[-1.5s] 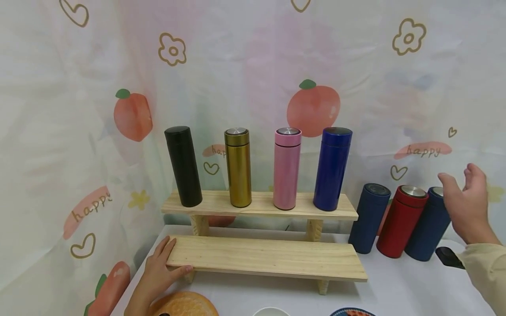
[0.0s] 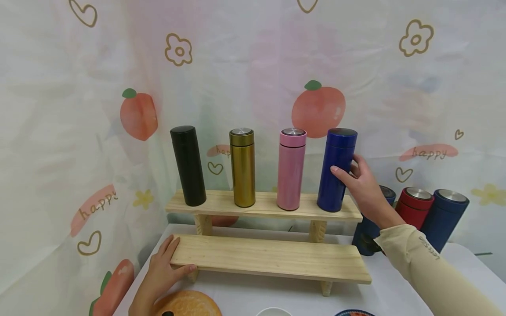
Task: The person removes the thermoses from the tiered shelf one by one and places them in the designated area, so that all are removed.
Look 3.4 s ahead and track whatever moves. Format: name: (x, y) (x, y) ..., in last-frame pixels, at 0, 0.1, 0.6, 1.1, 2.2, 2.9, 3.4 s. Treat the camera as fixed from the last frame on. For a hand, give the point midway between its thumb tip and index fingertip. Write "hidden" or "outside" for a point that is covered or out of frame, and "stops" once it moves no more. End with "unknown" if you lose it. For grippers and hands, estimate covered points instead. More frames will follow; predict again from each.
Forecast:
glossy royal blue thermos: (336, 169) (336, 170) (337, 169) (346, 172) (375, 192) (386, 214) (385, 228)
right hand: (351, 159) (348, 158) (346, 159) (356, 161) (386, 180) (399, 201) (397, 215)

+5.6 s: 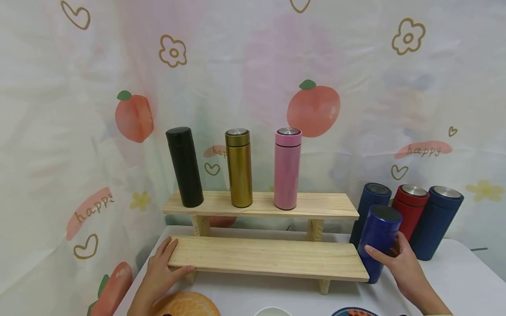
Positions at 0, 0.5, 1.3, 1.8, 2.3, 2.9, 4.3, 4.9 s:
right hand: (386, 234) (388, 233) (398, 219) (408, 201) (390, 183) (350, 172) (295, 161) (296, 162)

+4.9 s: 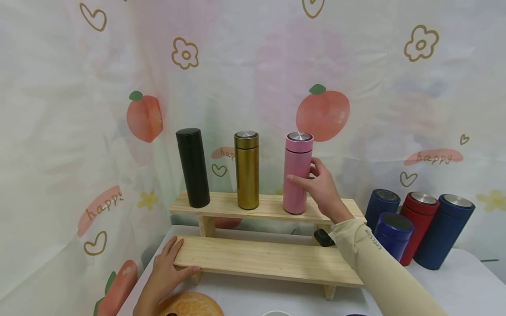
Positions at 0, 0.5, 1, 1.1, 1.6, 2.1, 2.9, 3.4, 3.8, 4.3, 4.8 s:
pink thermos: (297, 173) (309, 176) (322, 187) (325, 189) (341, 203) (355, 216) (379, 238) (401, 244) (420, 249) (439, 251) (441, 251)
right hand: (304, 165) (316, 168) (329, 178) (333, 180) (350, 192) (364, 204) (385, 224) (408, 229) (429, 232) (449, 234) (453, 236)

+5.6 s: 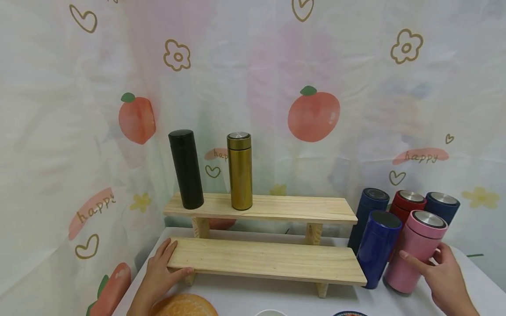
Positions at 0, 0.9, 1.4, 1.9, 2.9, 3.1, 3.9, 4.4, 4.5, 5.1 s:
pink thermos: (415, 252) (415, 251) (415, 251) (415, 249) (400, 240) stops
right hand: (425, 241) (426, 242) (427, 243) (443, 229) (433, 205) (420, 203) (375, 198) (344, 194) (338, 193) (302, 179)

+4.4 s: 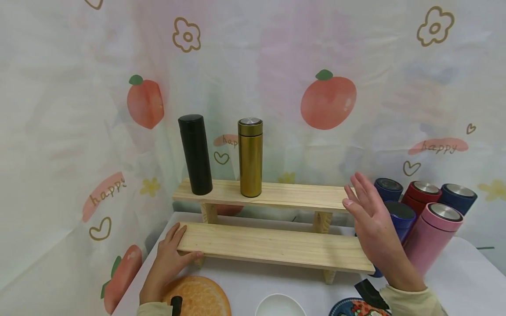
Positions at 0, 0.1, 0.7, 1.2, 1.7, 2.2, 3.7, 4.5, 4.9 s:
gold thermos: (251, 157) (251, 157) (251, 157) (251, 157) (251, 157) (251, 158) (260, 168) (284, 191) (298, 204)
right hand: (358, 186) (352, 185) (315, 169) (296, 162) (274, 157) (264, 148) (268, 164) (291, 188) (304, 200)

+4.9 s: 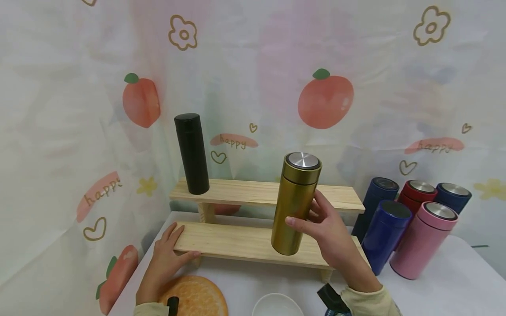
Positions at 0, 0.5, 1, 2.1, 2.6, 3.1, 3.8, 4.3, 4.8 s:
gold thermos: (295, 204) (317, 216) (346, 225) (423, 220) (475, 226) (498, 247) (478, 256) (470, 253) (466, 250)
right hand: (301, 199) (323, 213) (350, 222) (428, 210) (485, 219) (501, 238) (493, 251) (478, 249) (476, 260)

